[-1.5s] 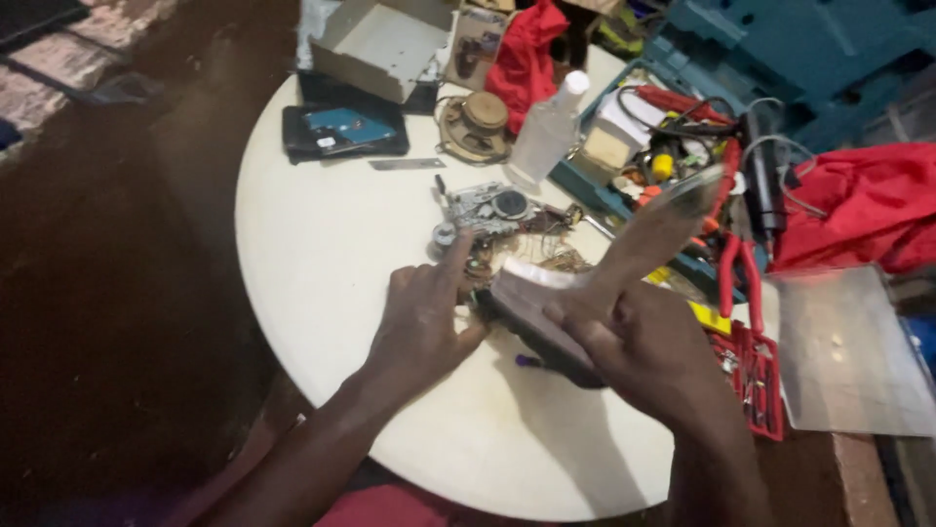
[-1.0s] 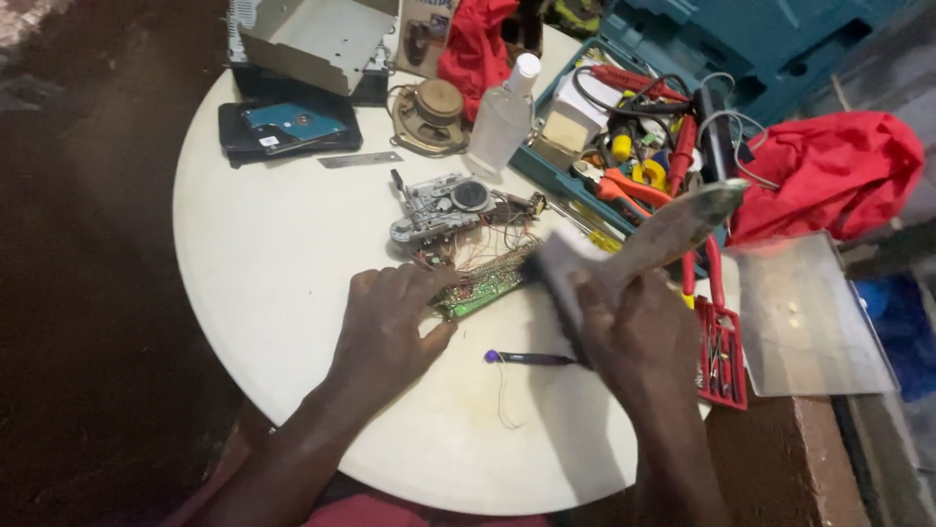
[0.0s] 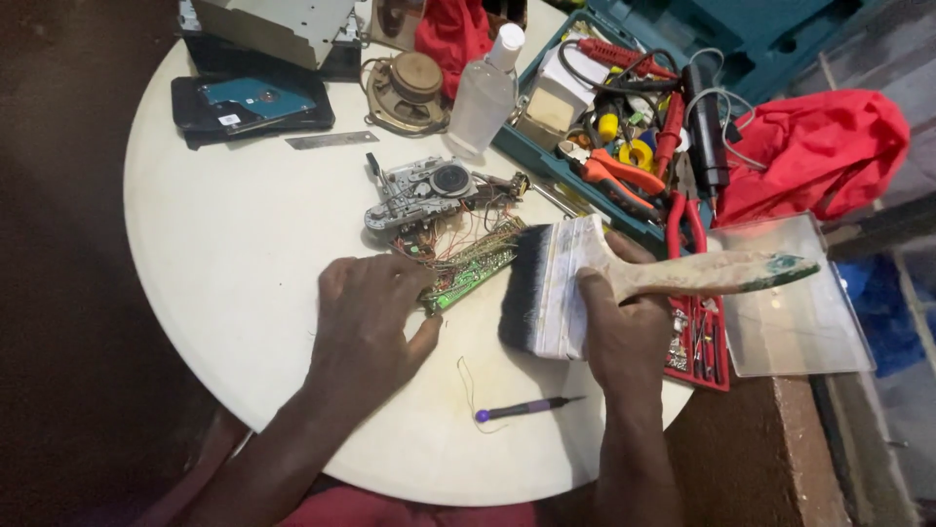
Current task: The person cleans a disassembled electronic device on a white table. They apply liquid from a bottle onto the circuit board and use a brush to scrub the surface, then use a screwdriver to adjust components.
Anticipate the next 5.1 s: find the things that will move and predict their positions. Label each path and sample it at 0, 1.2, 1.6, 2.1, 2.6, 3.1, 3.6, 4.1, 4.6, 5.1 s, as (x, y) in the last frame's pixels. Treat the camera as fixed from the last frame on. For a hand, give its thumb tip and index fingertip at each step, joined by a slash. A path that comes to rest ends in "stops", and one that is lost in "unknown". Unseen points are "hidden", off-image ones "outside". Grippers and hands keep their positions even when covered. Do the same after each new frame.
wide paintbrush with wooden handle: (611, 281) (727, 290) (607, 269) (569, 285) (560, 290) (542, 303) (540, 291) (529, 282) (631, 277) (592, 252)
green circuit board with wires: (471, 271) (492, 261) (459, 273) (445, 275) (437, 278) (424, 283) (426, 279) (419, 284) (446, 273) (445, 280)
left hand: (433, 315)/(434, 282) (460, 310)/(458, 267) (441, 323)/(405, 283) (427, 321)/(402, 282) (417, 318)/(397, 283) (418, 319)/(396, 282) (419, 315)/(395, 281) (416, 317)/(395, 280) (408, 319)/(392, 281) (407, 323)/(392, 284)
right hand: (577, 274)/(600, 241) (735, 281)/(729, 242) (581, 259)/(584, 246) (544, 270)/(549, 272) (536, 268)/(546, 270) (514, 293)/(522, 281) (515, 283)/(536, 259) (512, 275)/(530, 249) (612, 239)/(635, 253) (557, 226)/(569, 222)

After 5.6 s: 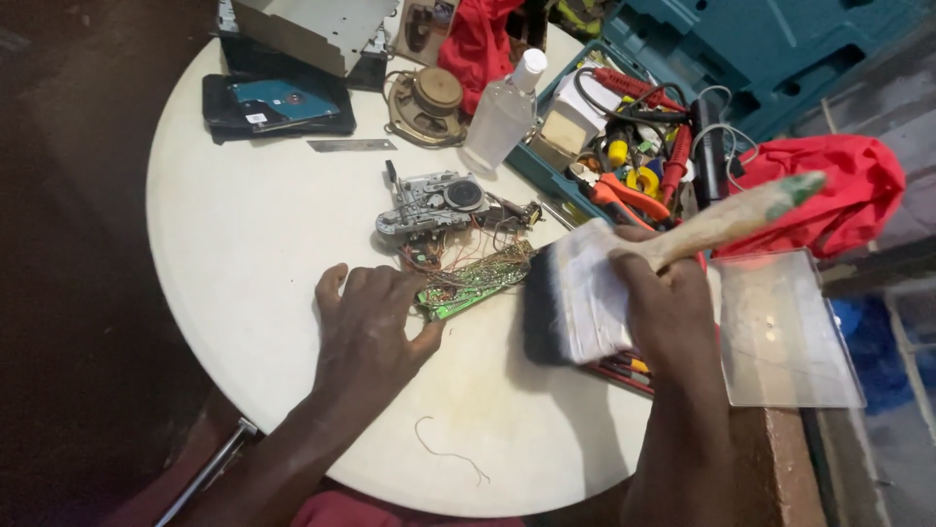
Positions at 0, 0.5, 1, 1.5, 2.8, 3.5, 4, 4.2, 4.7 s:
wide paintbrush with wooden handle: (623, 274) (610, 266) (604, 271) (607, 249) (529, 305) (711, 328) (672, 352) (652, 346) (635, 326)
green circuit board with wires: (474, 283) (472, 284) (466, 287) (470, 282) (486, 272) (492, 287) (510, 268) (508, 266) (501, 266)
left hand: (434, 321)/(423, 287) (435, 322)/(424, 286) (436, 321)/(425, 288) (437, 324)/(424, 289) (444, 322)/(424, 284) (463, 327)/(433, 292) (483, 275)/(479, 247) (478, 248)/(467, 256) (475, 255)/(461, 256)
right hand: (606, 260)/(607, 232) (589, 241)/(593, 249) (579, 250)/(585, 259) (587, 237)/(593, 227) (551, 345)/(524, 315) (737, 323)/(764, 298) (701, 330)/(684, 315) (675, 333)/(650, 310) (659, 305)/(652, 298)

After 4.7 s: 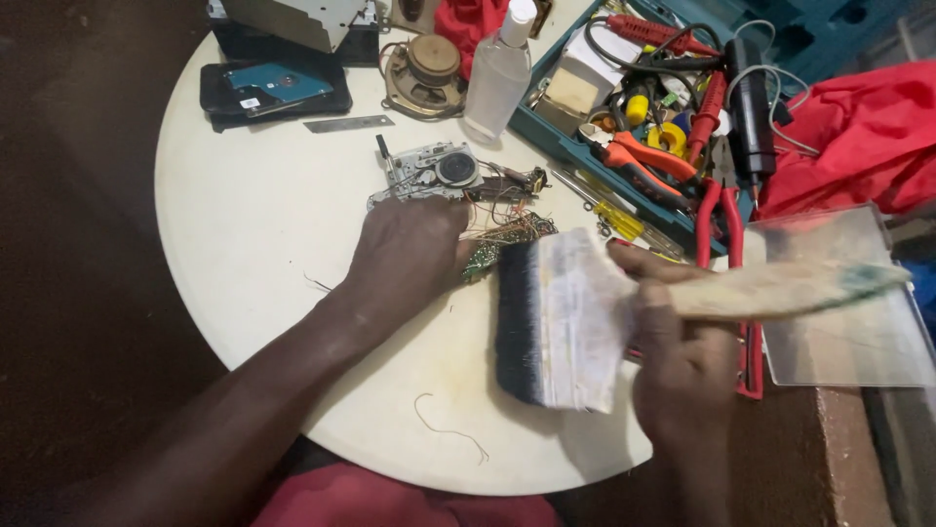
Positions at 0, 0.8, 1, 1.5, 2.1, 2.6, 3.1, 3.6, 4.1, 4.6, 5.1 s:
wide paintbrush with wooden handle: (623, 310) (597, 269) (555, 264) (545, 245) (577, 207) (536, 234) (584, 202) (650, 242) (511, 235) (483, 242) (520, 241)
green circuit board with wires: (491, 250) (486, 255) (489, 254) (486, 254) (482, 264) (480, 259) (484, 267) (471, 264) (446, 274) stops
left hand: (464, 239)/(449, 241) (429, 249)/(459, 231) (449, 240)/(465, 226) (453, 247)/(463, 221) (449, 247)/(466, 225) (450, 249)/(464, 221) (455, 249)/(473, 225) (423, 315)/(393, 261) (425, 313)/(403, 266) (421, 316)/(400, 273) (421, 312)/(401, 264)
right hand: (649, 287)/(643, 280) (595, 290)/(608, 273) (560, 262)/(583, 248) (556, 231)/(581, 228) (578, 177)/(595, 181) (539, 214)/(569, 203) (582, 172)/(601, 204) (670, 215)/(718, 205) (514, 212)/(537, 199) (483, 213)/(506, 204) (527, 208)/(534, 219)

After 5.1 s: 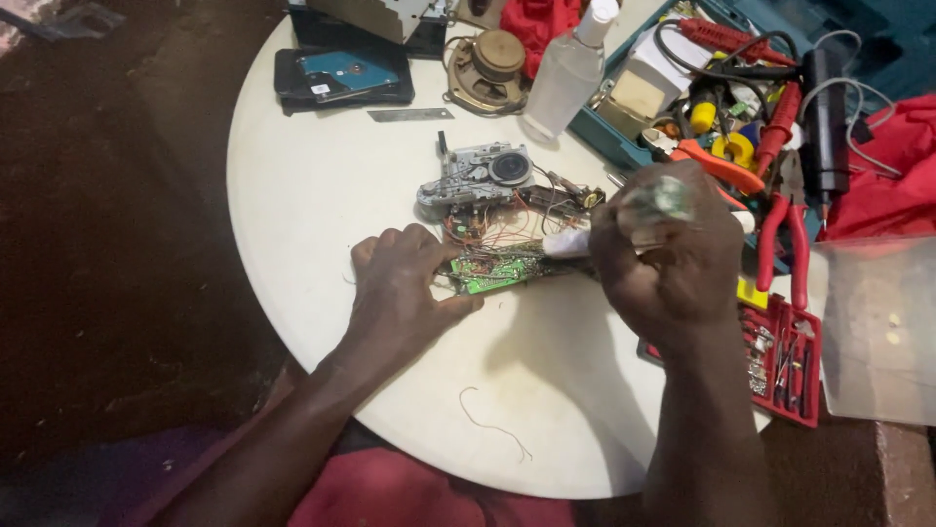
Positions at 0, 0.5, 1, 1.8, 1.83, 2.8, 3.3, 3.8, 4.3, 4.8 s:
wide paintbrush with wooden handle: (600, 237) (579, 253) (774, 204) (714, 202) (725, 204) (832, 316) (689, 325) (662, 263) (837, 274) (804, 367)
green circuit board with wires: (503, 268) (508, 261) (520, 265) (518, 265) (519, 264) (512, 264) (512, 264) (512, 265) (541, 261) (548, 245)
left hand: (480, 301)/(464, 252) (470, 299)/(461, 255) (475, 301)/(465, 255) (476, 300)/(466, 249) (476, 300)/(466, 249) (470, 300)/(460, 248) (461, 294)/(447, 250) (463, 293)/(448, 251) (536, 283)/(499, 275) (567, 269)/(558, 262)
right hand: (610, 205)/(616, 217) (581, 224)/(610, 218) (775, 171)/(804, 170) (724, 174)/(731, 186) (726, 172)/(738, 183) (816, 176)/(880, 153) (611, 275)/(629, 242) (602, 231)/(614, 188) (926, 113)/(922, 152) (858, 263)/(868, 291)

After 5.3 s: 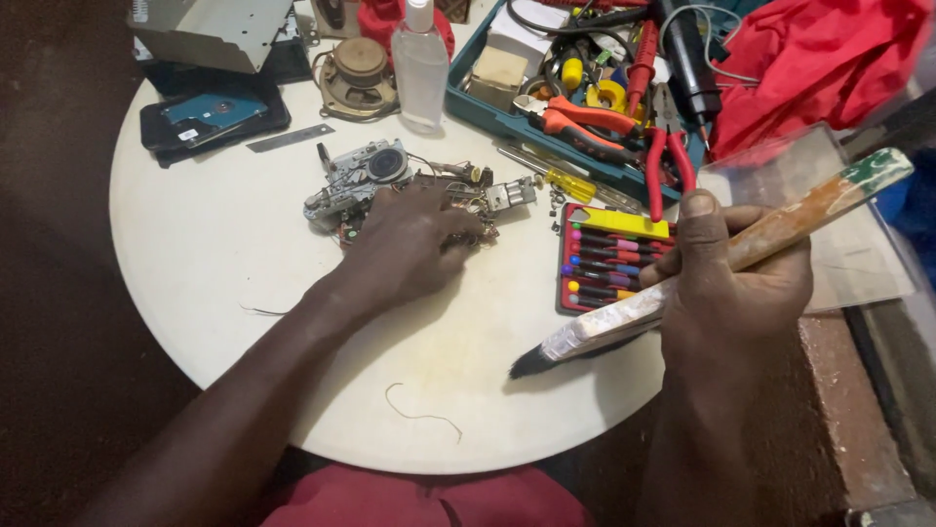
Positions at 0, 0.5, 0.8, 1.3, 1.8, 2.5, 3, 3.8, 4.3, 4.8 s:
wide paintbrush with wooden handle: (667, 296) (653, 295) (650, 296) (655, 298) (656, 301) (661, 301) (663, 301) (657, 281) (463, 53) (219, 182)
green circuit board with wires: (448, 231) (445, 232) (443, 229) (447, 232) (448, 230) (451, 232) (457, 235) (453, 241) (454, 237) (471, 223)
left hand: (465, 248)/(486, 236) (461, 224)/(465, 235) (473, 231)/(483, 230) (442, 230)/(448, 236) (471, 238)/(462, 233) (458, 230)/(480, 230) (459, 216)/(458, 230) (454, 225)/(463, 214) (458, 242)/(457, 237) (485, 245)/(474, 249)
right hand: (703, 191)/(712, 223) (681, 197)/(699, 229) (683, 193)/(698, 223) (693, 196)/(703, 224) (693, 196)/(709, 228) (697, 201)/(711, 228) (699, 202)/(716, 226) (676, 165)/(686, 190) (338, 127)/(326, 84) (82, 230)/(117, 259)

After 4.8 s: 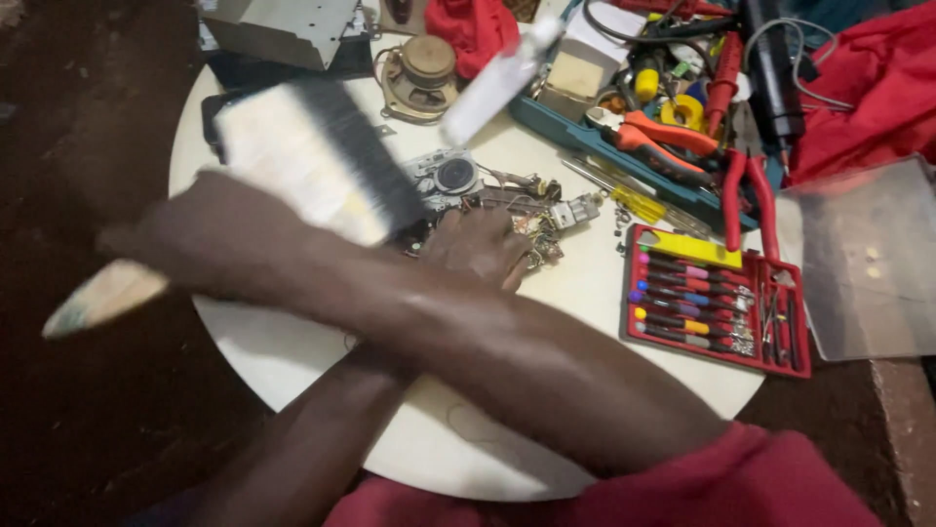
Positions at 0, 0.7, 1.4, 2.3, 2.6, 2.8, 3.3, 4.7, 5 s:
wide paintbrush with wooden handle: (260, 187) (289, 227) (278, 234) stops
green circuit board with wires: (515, 240) (528, 237) (493, 229) (511, 243) (515, 248) (527, 249) (520, 254) (513, 249) (513, 249)
purple-capped precision screwdriver: (676, 305) (676, 305) (676, 305) (676, 305) (676, 305) (699, 305) (764, 227) (648, 279) (640, 279)
clear plastic bottle with white cap: (497, 85) (497, 85) (475, 83) (508, 90) stops
left hand: (528, 265)/(516, 268) (532, 273)/(536, 250) (534, 260)/(516, 254) (528, 262)/(522, 249) (525, 254)/(529, 247) (530, 255)/(533, 245) (525, 253)/(526, 244) (502, 270)/(514, 239) (503, 271)/(515, 238)
right hand: (124, 238)/(154, 265) (209, 346)/(184, 283) (444, 79)/(495, 106) (510, 98)/(531, 68) (700, 249)/(690, 239) (680, 308)/(667, 284) (720, 237)/(741, 201) (632, 258)/(650, 247) (628, 262)/(643, 249)

